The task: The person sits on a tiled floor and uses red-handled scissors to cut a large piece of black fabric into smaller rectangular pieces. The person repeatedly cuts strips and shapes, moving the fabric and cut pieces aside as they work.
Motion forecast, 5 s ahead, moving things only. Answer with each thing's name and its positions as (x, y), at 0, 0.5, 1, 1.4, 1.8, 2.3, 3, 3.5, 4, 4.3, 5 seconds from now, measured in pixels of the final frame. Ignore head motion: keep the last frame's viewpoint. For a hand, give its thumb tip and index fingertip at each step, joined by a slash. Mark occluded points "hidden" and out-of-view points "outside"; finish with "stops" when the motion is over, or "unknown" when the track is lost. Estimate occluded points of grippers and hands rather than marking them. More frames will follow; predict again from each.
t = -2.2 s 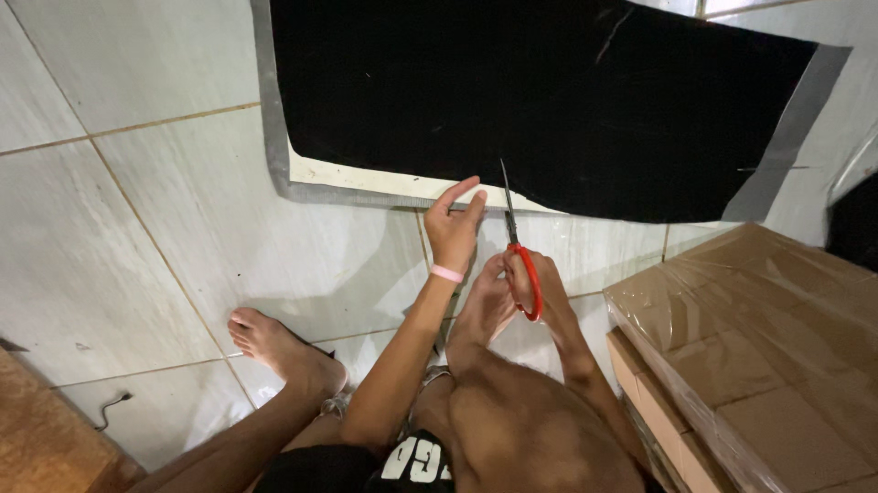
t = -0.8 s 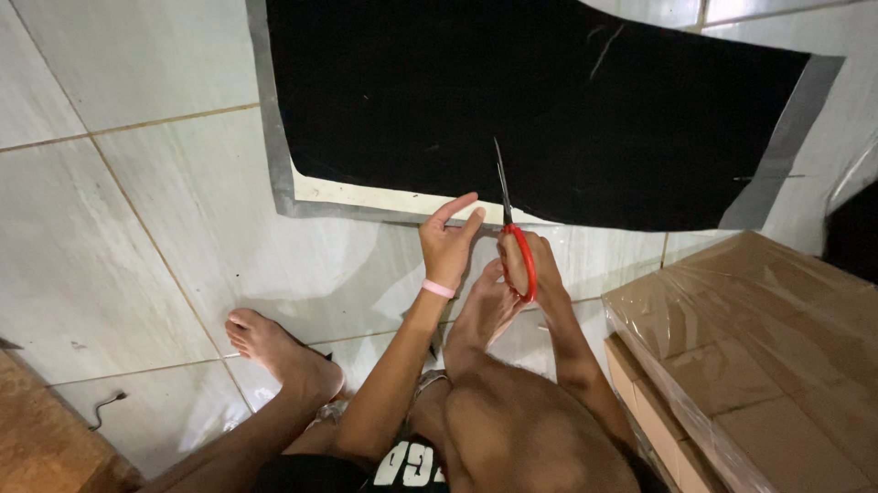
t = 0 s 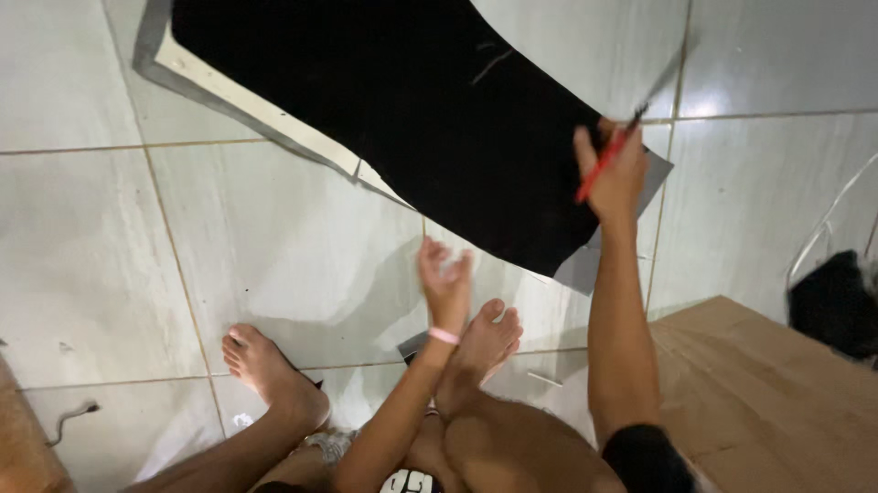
red-handled scissors: (624, 137) (628, 170) (467, 253) (496, 306) (496, 290) (505, 292) (517, 297) (501, 277) stops
black fabric with white and gray border: (412, 116) (494, 116) (497, 127) (481, 157) (487, 155) (499, 155) (508, 133) (499, 143) (495, 146) (496, 149) (492, 153)
left hand: (463, 252)/(428, 236) (458, 155)/(444, 147) (402, 126)/(384, 95) (398, 188)/(359, 174) (414, 160)/(359, 149) (415, 164)/(409, 139) (481, 214)/(477, 196) (476, 227)/(466, 210) (473, 228)/(464, 213) stops
right hand: (578, 140)/(610, 137) (588, 160)/(615, 168) (455, 258)/(449, 260) (494, 296)/(482, 321) (490, 288)/(480, 308) (498, 288)/(486, 308) (507, 298)/(501, 320) (493, 278)/(491, 300) (491, 279)/(488, 300) stops

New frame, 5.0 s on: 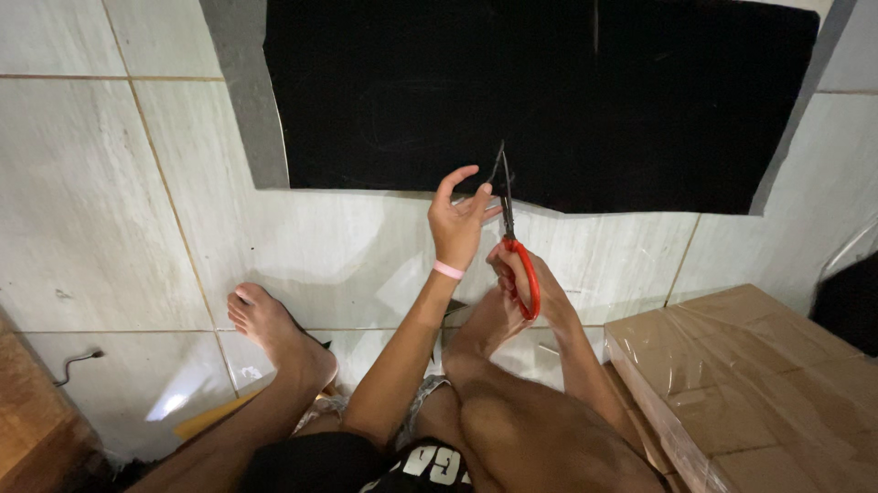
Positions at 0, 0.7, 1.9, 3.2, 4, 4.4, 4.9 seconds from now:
red-handled scissors: (512, 244) (513, 245) (516, 273) (545, 298) (545, 284) (550, 287) (543, 292)
black fabric with white and gray border: (521, 99) (525, 104) (499, 89) (615, 156) (580, 153) stops
left hand: (488, 188)/(477, 168) (488, 189)/(478, 168) (397, 186)/(421, 150) (532, 227)/(522, 208) (489, 144)/(483, 146) (491, 143)/(481, 149) (490, 153)/(475, 161)
right hand: (501, 244)/(497, 268) (512, 255)/(509, 272) (497, 291)/(511, 302) (542, 269)/(526, 293) (540, 262)/(532, 278) (545, 260)/(529, 280) (531, 271)/(527, 288)

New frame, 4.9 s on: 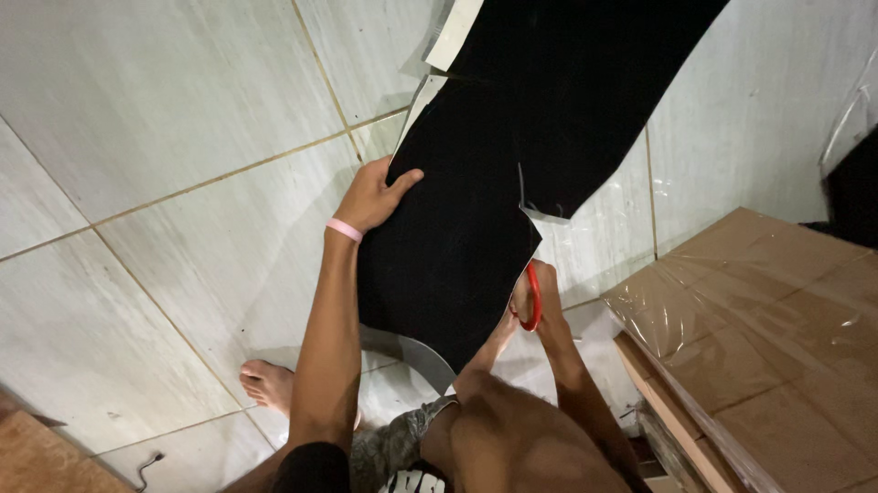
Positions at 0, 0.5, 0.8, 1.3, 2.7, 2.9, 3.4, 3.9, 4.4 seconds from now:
red-handled scissors: (531, 281) (528, 255) (530, 253) (524, 233) (517, 205) (525, 227) (635, 138) (634, 61) (593, 83)
black fabric with white and gray border: (519, 144) (521, 146) (521, 147) (518, 148) (564, 60) (564, 60) outside outside outside
black fabric piece with tapered tip: hidden hidden hidden hidden (432, 262) (404, 252) outside outside (491, 58)
left hand: (422, 172)/(415, 182) (423, 177)/(416, 185) (421, 181)/(414, 189) (420, 189)/(410, 197) (410, 206)/(403, 208) (376, 202)/(368, 203) outside (416, 9)/outside (402, 109)/(376, 71)
right hand: (513, 264)/(515, 281) (514, 251)/(512, 264) (517, 257)/(519, 264) (525, 253)/(521, 257) (512, 206)/(516, 234) (523, 226)/(525, 250) (571, 115)/(613, 91) (572, 54)/(621, 52) (558, 95)/(587, 100)

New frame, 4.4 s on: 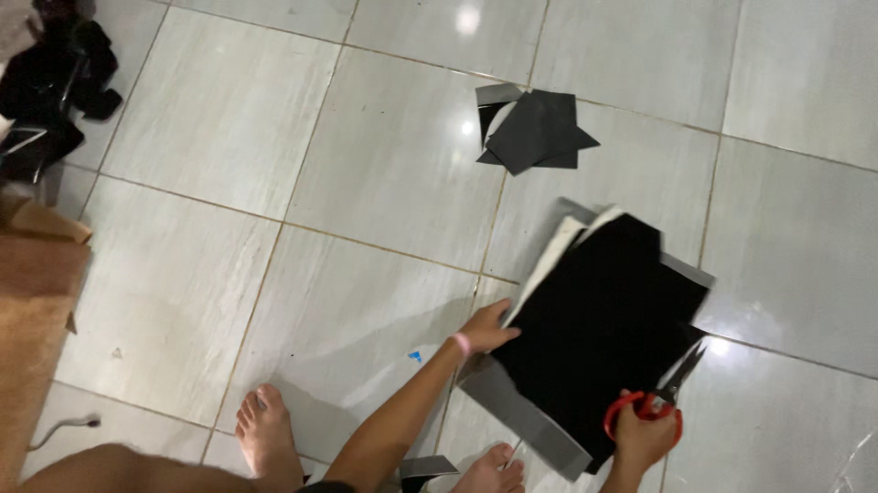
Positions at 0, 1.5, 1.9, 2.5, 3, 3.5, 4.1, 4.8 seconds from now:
red-handled scissors: (661, 397) (593, 359) (598, 353) (605, 346) (605, 346) (607, 357) (663, 453) (586, 484)
black fabric with white and gray border: (679, 294) (432, 199) (431, 202) (511, 242) stops
black fabric piece with tapered tip: (590, 340) (488, 273) (493, 273) (491, 269) (506, 267) (460, 307) (484, 321) (504, 320)
left hand: (519, 331)/(512, 299) (424, 307)/(411, 282) (429, 312)/(403, 274) (436, 325)/(407, 293) (433, 305)/(425, 292) (463, 358)/(451, 356) (519, 386)/(506, 369) (555, 398)/(548, 369)
right hand: (624, 390)/(643, 407) (579, 356)/(589, 362) (591, 361)/(612, 363) (537, 348)/(553, 338) (573, 337)/(575, 327) (605, 377)/(627, 366) (626, 442)/(629, 453) outside

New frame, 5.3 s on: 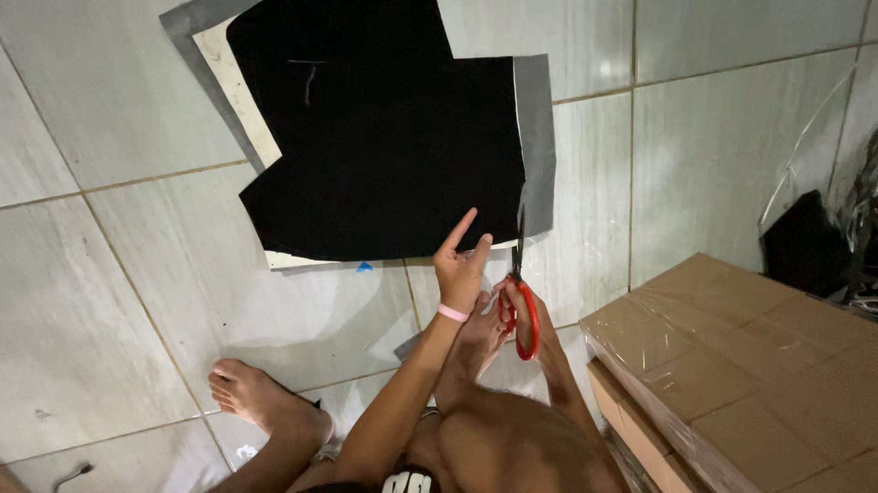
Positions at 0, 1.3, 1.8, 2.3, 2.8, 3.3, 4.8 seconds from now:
red-handled scissors: (517, 282) (525, 264) (528, 248) (527, 252) (521, 253) (538, 235) (549, 231)
black fabric with white and gray border: (322, 58) (322, 58) (322, 58) (322, 58) (322, 58) (322, 58) (357, 105)
black fabric piece with tapered tip: (405, 171) (415, 182) (412, 192) (409, 199) (397, 198) (408, 222) outside
left hand: (490, 239)/(476, 210) (486, 261)/(476, 231) (479, 275)/(471, 246) (476, 285)/(470, 256) (468, 284)/(460, 257) (471, 305)/(467, 278) (264, 35)/(180, 6)
right hand: (511, 285)/(497, 294) (521, 258)/(513, 288) (522, 245)/(515, 277) (519, 252)/(514, 281) (515, 253)/(512, 286) (530, 227)/(517, 248) (550, 220)/(535, 240)

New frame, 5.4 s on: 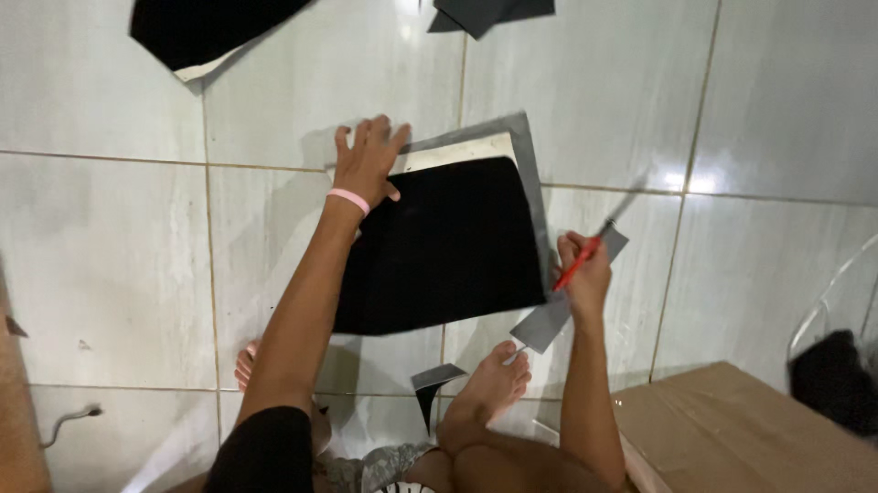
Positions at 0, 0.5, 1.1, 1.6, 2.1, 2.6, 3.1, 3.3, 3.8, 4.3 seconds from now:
red-handled scissors: (590, 249) (562, 307) (519, 251) (555, 298) (528, 329) (522, 332) (523, 335) (521, 333) (522, 322) (523, 326)
black fabric with white and gray border: (432, 233) (435, 244) (407, 222) (406, 188) (412, 194) (406, 191) (406, 190) (407, 192) (415, 203) (425, 225)
left hand: (392, 195)/(404, 135) (470, 326)/(440, 317) (480, 318)/(441, 302) (484, 273)/(476, 254) (497, 280)/(485, 257) (496, 282)/(482, 258) (495, 282)/(481, 259) (494, 283)/(480, 258) (495, 304)/(484, 278) (491, 335)/(484, 306)
right hand: (567, 237)/(574, 241) (546, 299)/(544, 297) (496, 261)/(521, 263) (551, 294)/(537, 315) (530, 325)/(506, 346) (534, 331)/(502, 347) (529, 330)/(503, 344) (527, 329)/(505, 350) (527, 314)/(507, 343) (534, 318)/(510, 349)

